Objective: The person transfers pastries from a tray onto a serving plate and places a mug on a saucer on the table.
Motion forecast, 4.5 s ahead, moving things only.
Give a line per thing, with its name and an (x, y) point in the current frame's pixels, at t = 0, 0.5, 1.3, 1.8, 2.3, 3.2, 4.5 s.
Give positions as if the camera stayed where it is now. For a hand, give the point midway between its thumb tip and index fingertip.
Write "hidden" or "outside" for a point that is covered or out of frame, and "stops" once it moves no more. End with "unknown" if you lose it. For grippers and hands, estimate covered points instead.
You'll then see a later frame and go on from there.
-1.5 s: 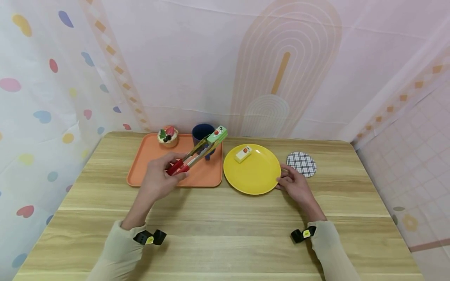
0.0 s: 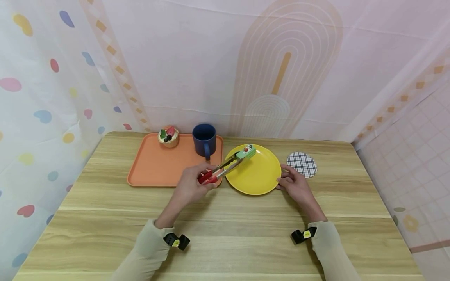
metal tongs with red handles: (214, 175) (223, 177) (226, 178) (226, 178) (226, 179) (222, 179) (199, 168)
green rectangular cake slice: (245, 152) (252, 157) stops
left hand: (206, 177) (213, 180) (215, 180) (215, 180) (215, 181) (213, 178) (192, 167)

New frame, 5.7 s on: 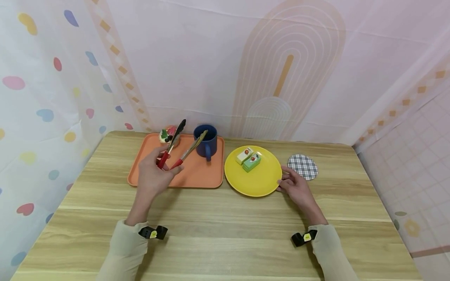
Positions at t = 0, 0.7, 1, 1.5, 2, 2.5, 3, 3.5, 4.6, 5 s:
metal tongs with red handles: (172, 158) (160, 157) (156, 157) (154, 157) (155, 156) (157, 157) stops
left hand: (167, 156) (156, 154) (150, 154) (147, 155) (147, 156) (149, 157) stops

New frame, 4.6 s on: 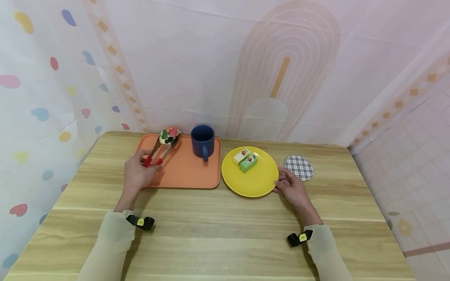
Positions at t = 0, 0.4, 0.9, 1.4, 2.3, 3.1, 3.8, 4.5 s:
metal tongs with red handles: (155, 158) (156, 158) (156, 159) (153, 158) (166, 155) (184, 157) (195, 158) (212, 163)
round fruit-topped cream tart: (169, 137) (172, 136) (174, 136) (174, 132) (189, 128) (207, 131) (220, 135) (237, 140)
left hand: (148, 159) (149, 160) (150, 160) (150, 158) (161, 156) (179, 156) (190, 158) (206, 163)

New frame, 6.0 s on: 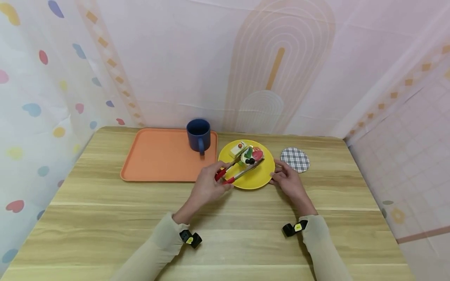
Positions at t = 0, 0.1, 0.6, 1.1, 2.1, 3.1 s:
metal tongs with red handles: (229, 174) (229, 175) (232, 179) (231, 182) (224, 179) (206, 172)
round fruit-topped cream tart: (252, 157) (253, 158) (254, 163) stops
left hand: (222, 175) (222, 176) (224, 180) (224, 182) (219, 178) (201, 172)

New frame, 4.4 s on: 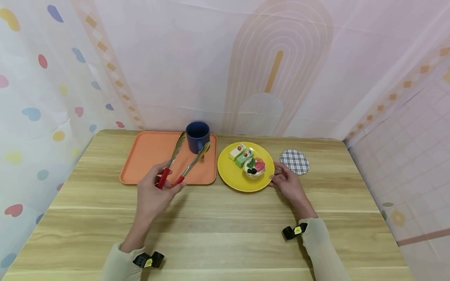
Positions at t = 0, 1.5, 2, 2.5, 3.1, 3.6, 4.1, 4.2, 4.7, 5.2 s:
metal tongs with red handles: (174, 175) (141, 189) (130, 195) (131, 199) (134, 200) (132, 201) (125, 204) stops
left hand: (169, 172) (134, 185) (126, 191) (125, 196) (126, 199) (124, 196) (130, 187) (133, 185) (149, 175) (164, 168)
right hand: (261, 168) (261, 168) (261, 168) (261, 168) (261, 168) (261, 169) (263, 169) (264, 169) (270, 166) (278, 162)

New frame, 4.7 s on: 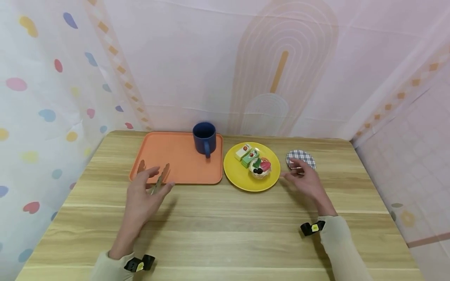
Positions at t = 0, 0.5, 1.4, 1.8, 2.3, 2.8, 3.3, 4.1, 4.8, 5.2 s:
left hand: (157, 175) (172, 168) (188, 159) (191, 156) (194, 151) (200, 149) (202, 148) (198, 150) (198, 151) (203, 150)
right hand: (275, 166) (283, 162) (292, 159) (293, 160) (293, 162) stops

